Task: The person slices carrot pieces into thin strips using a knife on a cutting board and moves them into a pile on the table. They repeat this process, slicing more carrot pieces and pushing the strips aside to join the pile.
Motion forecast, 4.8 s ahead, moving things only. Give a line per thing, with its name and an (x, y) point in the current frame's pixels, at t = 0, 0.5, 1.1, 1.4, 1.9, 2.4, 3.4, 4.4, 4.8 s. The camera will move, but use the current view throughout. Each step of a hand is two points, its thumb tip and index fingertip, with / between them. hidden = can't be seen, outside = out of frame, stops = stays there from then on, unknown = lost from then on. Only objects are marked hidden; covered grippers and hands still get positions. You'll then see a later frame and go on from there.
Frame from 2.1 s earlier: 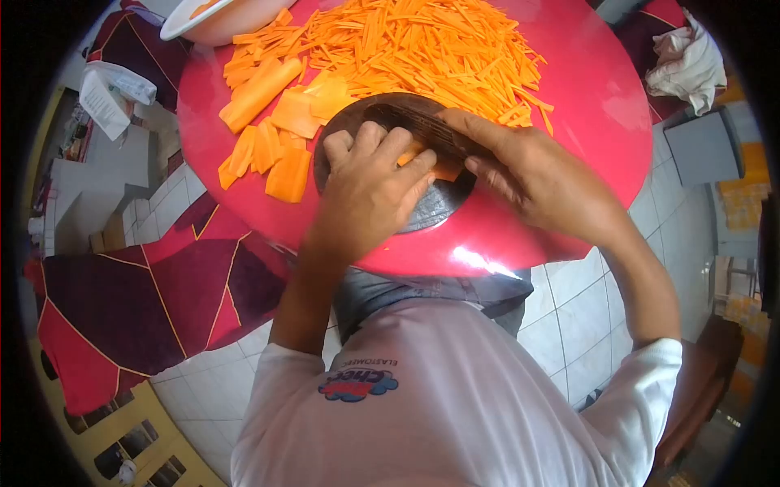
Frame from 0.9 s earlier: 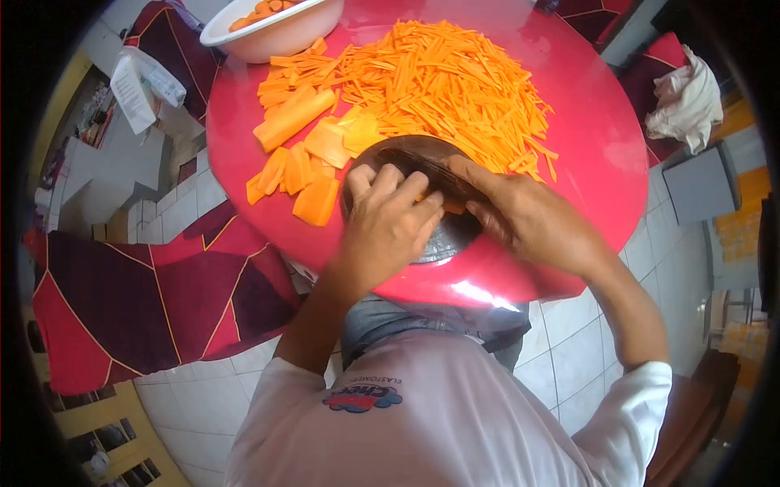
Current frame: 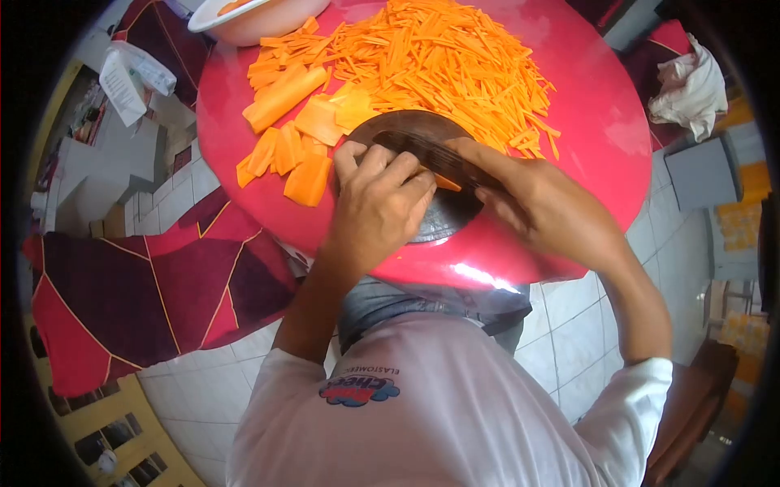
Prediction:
black striped cleaver knife: (448, 162) (441, 167) (428, 164) (422, 161) (425, 161) (440, 144) (461, 71) (459, 78) (460, 79)
yellow-orange carrot slice: (352, 106) (352, 106) (352, 106) (352, 106) (352, 106) (352, 106) (361, 102) (367, 98) (364, 85)
left hand: (429, 189)/(430, 177) (421, 191)/(418, 188) (422, 189)/(420, 185) (422, 189)/(416, 188) (420, 191)/(414, 195) (419, 189)/(419, 184) (344, 130)/(358, 111) (365, 108)/(367, 86) (357, 91)/(365, 62)
right hand: (484, 195)/(457, 148) (481, 196)/(453, 150) (459, 187)/(432, 142) (449, 187)/(420, 142) (445, 177)/(417, 131) (476, 172)/(454, 123) (486, 87)/(477, 74) (484, 99)/(479, 78) (484, 101)/(479, 84)

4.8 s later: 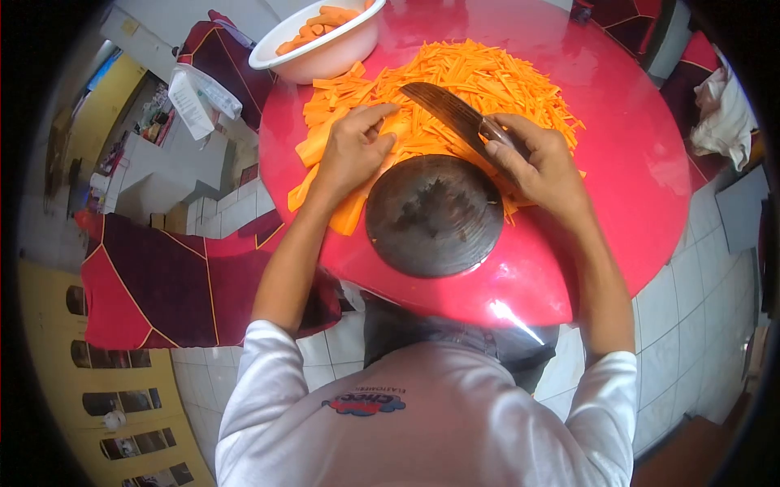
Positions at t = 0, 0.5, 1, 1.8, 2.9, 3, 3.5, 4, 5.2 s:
black striped cleaver knife: (469, 125) (470, 126) (468, 130) (458, 147) (515, 123) (505, 136) (454, 194) (457, 209) (460, 204)
yellow-orange carrot slice: (394, 131) (429, 192) (432, 189) (427, 211) (429, 216) (429, 216) (423, 214) stops
left hand: (388, 137)/(394, 111) (417, 194)/(416, 168) (420, 200)/(428, 169) (424, 215)/(437, 192) (433, 230)/(445, 203) (433, 228)/(442, 205) (431, 244)/(431, 215) (431, 242)/(439, 212) (428, 238)/(427, 207)
right hand: (490, 145)/(489, 129) (490, 144)/(490, 123) (491, 148)/(490, 126) (484, 165)/(484, 149) (543, 137)/(539, 124) (533, 153)/(530, 139) (488, 217)/(477, 178) (494, 243)/(471, 192) (505, 232)/(481, 192)

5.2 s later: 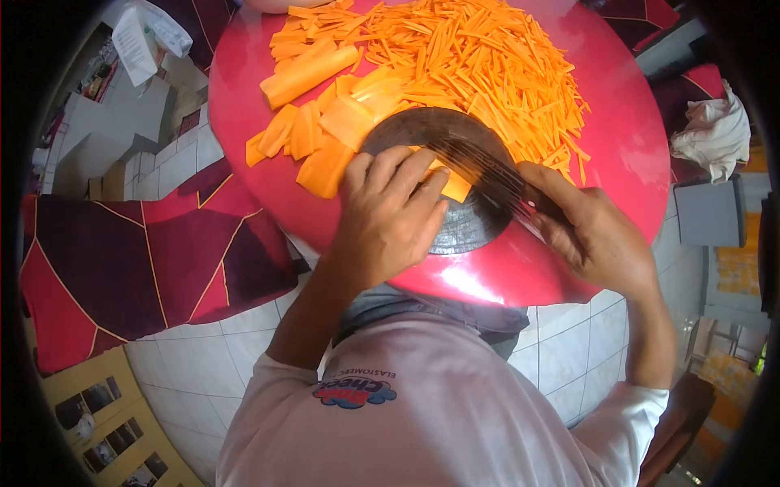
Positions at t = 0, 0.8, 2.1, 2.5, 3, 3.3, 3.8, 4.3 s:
black striped cleaver knife: (492, 178) (491, 177) (478, 175) (475, 172) (465, 172) (463, 169) (465, 181) (472, 189)
left hand: (438, 209)/(444, 174) (440, 208)/(448, 183) (439, 210)/(446, 185) (438, 210)/(444, 184) (437, 210)/(440, 187) (436, 211)/(437, 194) stops
right hand: (542, 219)/(521, 170) (530, 218)/(519, 165) (518, 217)/(493, 161) (513, 210)/(488, 150) (497, 207)/(475, 155) (504, 207)/(479, 152) (509, 221)/(478, 165) (516, 238)/(488, 178)

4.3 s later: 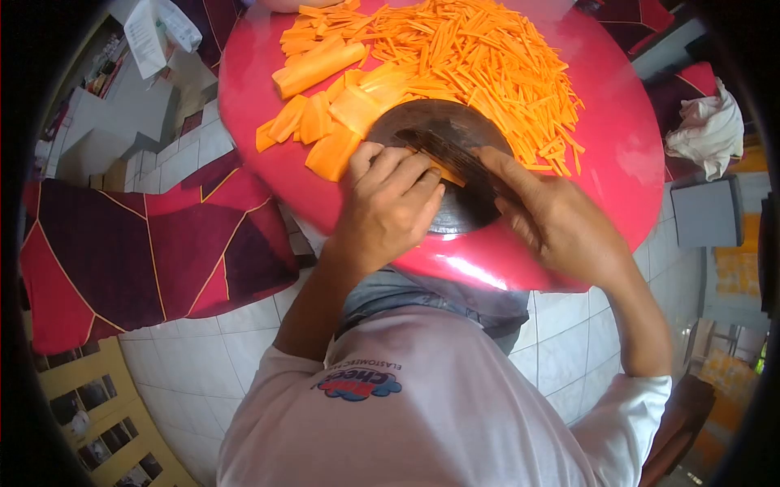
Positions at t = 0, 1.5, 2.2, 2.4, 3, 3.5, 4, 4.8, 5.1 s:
black striped cleaver knife: (473, 168) (484, 171) (497, 156) (497, 156) (489, 166) (502, 187) (489, 195) (485, 178) (494, 183)
yellow-orange carrot slice: (442, 172) (446, 168) (444, 151) (443, 147) (444, 152) (459, 151) (457, 150) (440, 144) (444, 152)
left hand: (436, 193)/(439, 178) (434, 193)/(439, 174) (438, 180)/(425, 110) (438, 169)/(427, 85) (429, 158)/(438, 111) (436, 171)/(466, 141) (428, 199)/(473, 172) (437, 164)/(448, 106) (441, 181)/(453, 107)
right hand: (516, 214)/(487, 158) (525, 208)/(508, 152) (538, 203)/(534, 163) (536, 200)/(531, 161) (533, 216)/(529, 169) (547, 245)/(542, 204) (530, 241)/(521, 198) (538, 229)/(537, 189) (546, 233)/(546, 195)

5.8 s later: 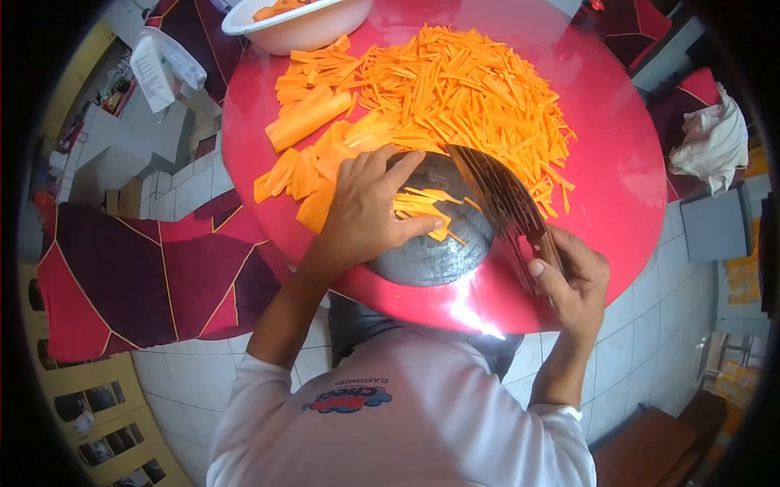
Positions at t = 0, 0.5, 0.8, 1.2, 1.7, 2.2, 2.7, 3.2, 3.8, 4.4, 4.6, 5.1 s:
black striped cleaver knife: (512, 213) (521, 187) (558, 184) (552, 192) (536, 175) (536, 165) (548, 177) (527, 184) (516, 182) (538, 168) (550, 165) (542, 169)
round dark cutting board: (423, 218) (423, 218) (436, 254) (451, 266) (451, 237) stops
yellow-orange carrot slice: (425, 212) (431, 213) (445, 250) (458, 257) (460, 230) (455, 225) hidden hidden hidden hidden hidden hidden
carrot slice: (334, 162) (334, 162) (334, 162) (334, 162) (334, 162) (334, 162) (334, 162) (334, 162) (334, 162) (334, 162) (339, 165) (354, 174)
thin carrot strip: hidden hidden hidden hidden hidden hidden hidden hidden (465, 139) (475, 122) (450, 87) hidden
left hand: (431, 225)/(419, 155) (439, 211)/(423, 149) (460, 230)/(433, 176) (473, 280)/(459, 198) (458, 302)/(464, 213) (456, 177)/(459, 110) (455, 193)/(466, 139) (445, 150)/(445, 104) (479, 164)/(485, 134) (458, 110)/(464, 101) (436, 111)/(442, 92) (364, 159)/(369, 130)
right hand: (529, 266)/(536, 230) (544, 215)/(539, 200) (575, 214)/(574, 198) (566, 228)/(565, 206) (548, 202)/(550, 174) (556, 197)/(550, 169) (574, 213)/(565, 179) (570, 217)/(550, 195) (570, 208)/(544, 198) (583, 190)/(563, 184) (594, 192)/(575, 185) (586, 206)/(567, 198)

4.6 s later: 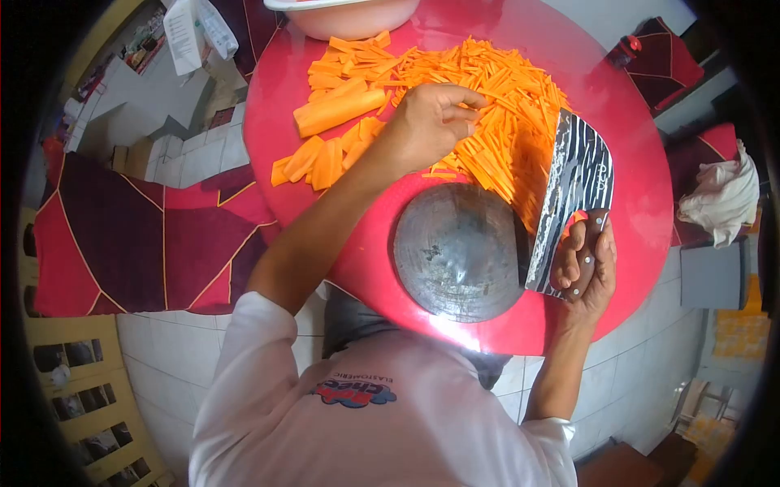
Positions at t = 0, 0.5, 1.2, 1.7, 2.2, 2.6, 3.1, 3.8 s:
black striped cleaver knife: (573, 198) (566, 201) (560, 208) (560, 209) (555, 212) (557, 211) (522, 243) (511, 250)
carrot slice: (370, 166) (379, 173) (388, 154) (377, 162) (478, 242) (485, 238) (482, 244) (482, 247)
left hand: (473, 126)/(480, 108) (391, 160)/(401, 132) (400, 162)/(400, 132) (386, 148)/(396, 122) (467, 215)/(473, 198) (479, 273)/(489, 239) (482, 281)/(488, 245) (477, 287)/(486, 245)
right hand: (610, 231)/(593, 222) (601, 245)/(584, 232) (594, 242)/(579, 223) (592, 240)/(578, 223) (592, 242)/(573, 220) (596, 237)/(573, 214) (548, 282)/(544, 252) (535, 297)/(530, 246)

